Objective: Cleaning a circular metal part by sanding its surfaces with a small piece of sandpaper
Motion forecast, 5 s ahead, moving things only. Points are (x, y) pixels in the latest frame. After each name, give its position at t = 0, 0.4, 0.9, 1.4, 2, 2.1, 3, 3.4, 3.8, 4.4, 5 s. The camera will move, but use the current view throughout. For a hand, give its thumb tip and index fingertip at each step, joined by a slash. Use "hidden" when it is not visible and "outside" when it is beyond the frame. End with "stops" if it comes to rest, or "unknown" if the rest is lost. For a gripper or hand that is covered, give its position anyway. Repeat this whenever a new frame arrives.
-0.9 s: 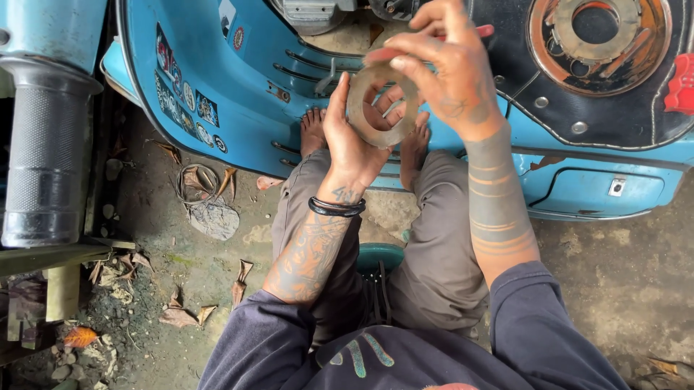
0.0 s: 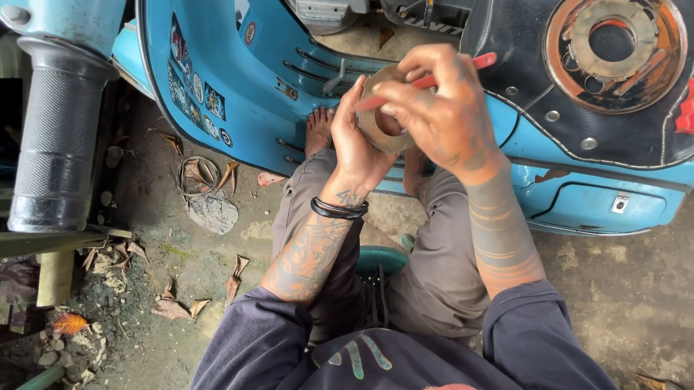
flat metal ring plate: (390, 109) (390, 107) (396, 107) (395, 108) (397, 108) (402, 107) (401, 107) (401, 107) (398, 105) (422, 95) (441, 146)
small red-handled wire brush: (426, 82) (424, 86) (463, 60) (458, 76) (451, 80) (463, 70) (444, 90) (459, 79) (460, 82) (448, 93) (521, 109)
left hand: (357, 83)/(384, 92) (358, 83)/(390, 85) (359, 81)/(402, 73) (359, 82)/(395, 82) (363, 82)/(403, 78) (365, 82)/(409, 77) (367, 85)/(395, 76) (367, 80)/(411, 69) (362, 80)/(404, 69) (428, 127)/(410, 61) (358, 117)/(424, 65)
right hand: (391, 100)/(385, 83) (390, 106)/(383, 87) (420, 77)/(414, 60) (412, 89)/(411, 71) (409, 93)/(404, 73) (421, 78)/(419, 58) (405, 100)/(401, 80) (419, 85)/(417, 64) (420, 86)/(418, 66) (456, 88)/(435, 56) (484, 119)/(491, 90)

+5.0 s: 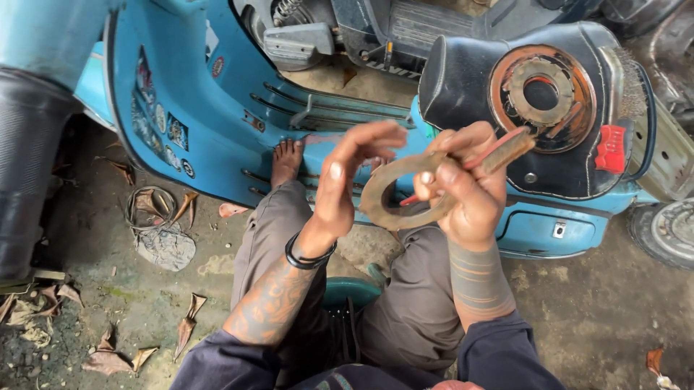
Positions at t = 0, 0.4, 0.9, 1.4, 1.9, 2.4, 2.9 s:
flat metal ring plate: (410, 192) (421, 209) (413, 163) (418, 161) (394, 157) (402, 176) (405, 185)
small red-handled wire brush: (477, 163) (487, 188) (475, 138) (455, 129) (445, 146) (463, 136) (471, 137)
left hand: (336, 165)/(393, 120) (354, 202)/(434, 161) (370, 158)/(418, 141) (379, 162)/(421, 140) (354, 138)/(415, 139) (378, 150)/(430, 161) (381, 153)/(434, 167)
right hand: (446, 170)/(451, 145) (459, 208)/(458, 184) (440, 134)/(447, 121) (432, 123)/(428, 110) (434, 146)/(419, 123) (435, 125)/(445, 136) (458, 114)/(464, 103)

